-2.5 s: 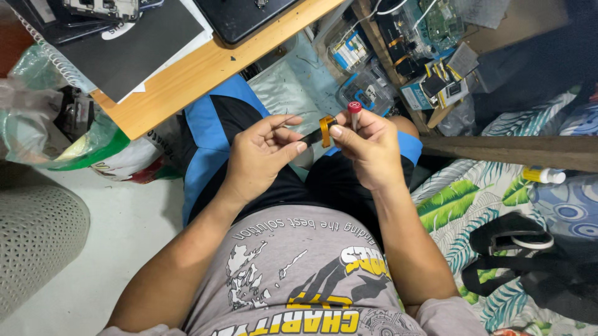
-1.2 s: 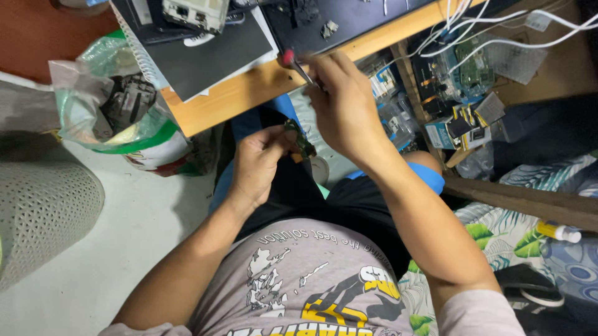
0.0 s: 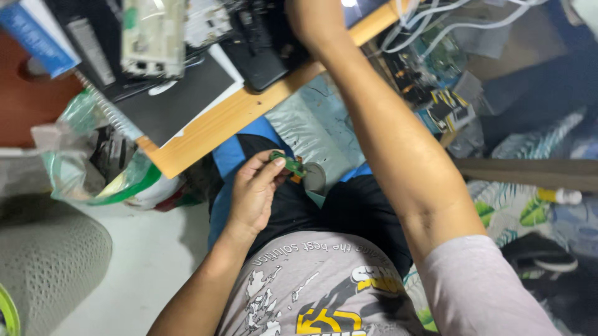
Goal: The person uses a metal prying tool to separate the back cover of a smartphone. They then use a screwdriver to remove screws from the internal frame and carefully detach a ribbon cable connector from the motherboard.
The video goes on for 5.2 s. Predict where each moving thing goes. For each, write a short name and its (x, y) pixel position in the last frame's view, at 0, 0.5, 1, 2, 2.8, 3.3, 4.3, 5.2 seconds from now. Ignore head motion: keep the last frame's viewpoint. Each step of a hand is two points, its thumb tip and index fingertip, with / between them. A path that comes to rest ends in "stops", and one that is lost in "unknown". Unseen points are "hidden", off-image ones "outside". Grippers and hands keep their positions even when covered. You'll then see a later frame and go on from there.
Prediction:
small green circuit board with orange ribbon cable: (288, 164) (268, 190) (325, 209) (372, 209) (406, 205) (398, 191) (391, 197) (391, 205)
left hand: (279, 162)/(281, 156) (257, 192)/(257, 193) (314, 212)/(313, 217) (364, 207)/(362, 211) (398, 203)/(400, 189) (396, 199)/(393, 174) (391, 197)/(381, 175) (394, 202)/(385, 176)

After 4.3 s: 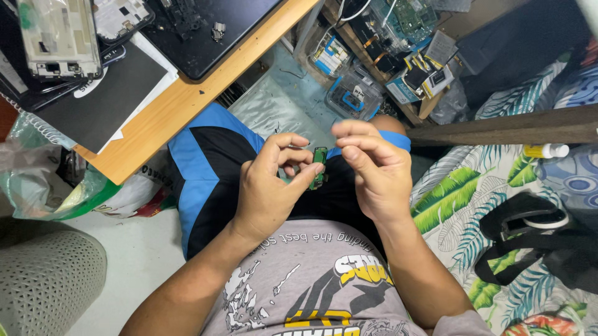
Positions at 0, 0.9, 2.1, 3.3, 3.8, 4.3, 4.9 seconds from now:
small green circuit board with orange ribbon cable: (319, 166) (320, 176) (309, 155) (301, 140) (297, 143) (298, 153) (295, 147)
left hand: (319, 166)/(303, 143) (322, 172)/(306, 143) (309, 164)/(303, 144) (296, 162)/(303, 151) (285, 156)/(290, 155) (293, 160)/(283, 160) (278, 151)/(281, 158)
right hand: (344, 152)/(341, 144) (324, 158)/(324, 145) (314, 159)/(319, 153) (298, 162)/(298, 149) (320, 150)/(323, 135) (310, 152)/(309, 138) (310, 145)/(306, 142)

